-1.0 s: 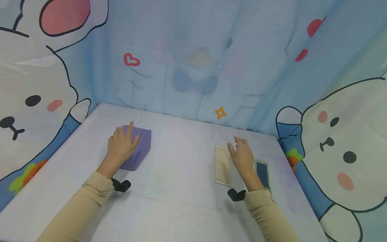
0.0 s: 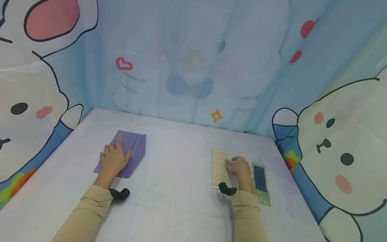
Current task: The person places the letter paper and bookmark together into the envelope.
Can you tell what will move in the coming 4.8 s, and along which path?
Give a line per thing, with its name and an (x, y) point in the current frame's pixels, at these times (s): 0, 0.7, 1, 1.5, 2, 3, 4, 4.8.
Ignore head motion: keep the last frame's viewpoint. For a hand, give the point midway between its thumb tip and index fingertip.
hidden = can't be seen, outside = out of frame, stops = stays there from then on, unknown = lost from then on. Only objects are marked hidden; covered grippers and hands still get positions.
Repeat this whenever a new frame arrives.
purple envelope: (122, 154) (124, 154) (125, 153) (129, 153) (132, 154) stops
beige folded letter paper: (220, 169) (220, 168) (219, 168) (219, 167) (215, 169) (207, 162) (176, 150) (154, 159)
left hand: (138, 142) (139, 141) (141, 142) (142, 143) (145, 144) (146, 147) stops
right hand: (239, 159) (234, 161) (234, 162) (234, 163) (231, 161) (226, 154) (198, 145) (177, 153)

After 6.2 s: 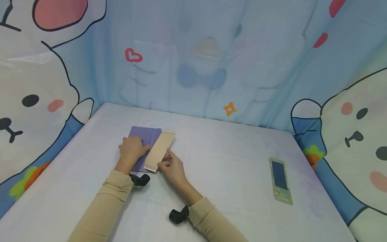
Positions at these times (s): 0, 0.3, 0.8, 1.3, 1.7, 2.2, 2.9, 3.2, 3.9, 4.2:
beige folded letter paper: (160, 151) (158, 150) (157, 150) (154, 151) stops
right hand: (175, 154) (174, 156) (174, 156) (172, 157) (171, 157) (173, 156) (166, 159) (167, 158) (170, 149) (176, 141)

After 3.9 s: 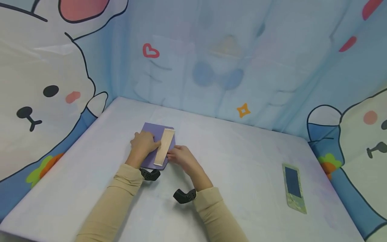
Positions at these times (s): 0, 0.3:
right hand: (183, 148) (188, 140)

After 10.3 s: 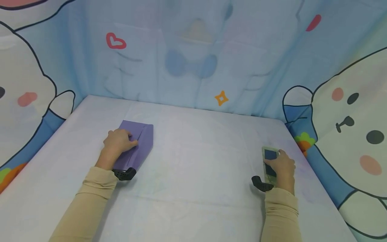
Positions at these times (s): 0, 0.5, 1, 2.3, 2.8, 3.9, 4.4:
green bookmark with dark blue panel: (271, 165) (267, 165) (259, 165) (233, 162) (221, 161) (207, 157) (199, 154)
right hand: (281, 155) (279, 156) (271, 154) (251, 147) (241, 145) (230, 142) (223, 138)

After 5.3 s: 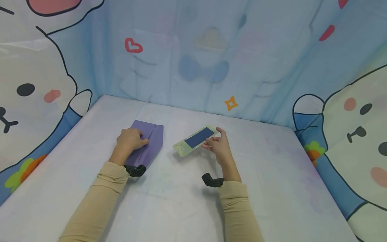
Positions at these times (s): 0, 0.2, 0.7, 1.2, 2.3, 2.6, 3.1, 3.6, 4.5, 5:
green bookmark with dark blue panel: (195, 141) (191, 138) (173, 142) (162, 148) (157, 148) (154, 147) (151, 148) (151, 149) (152, 145) (151, 144)
right hand: (223, 133) (218, 131) (199, 132) (190, 137) (178, 142) (172, 143) (171, 145) (177, 137) (183, 123) (180, 124)

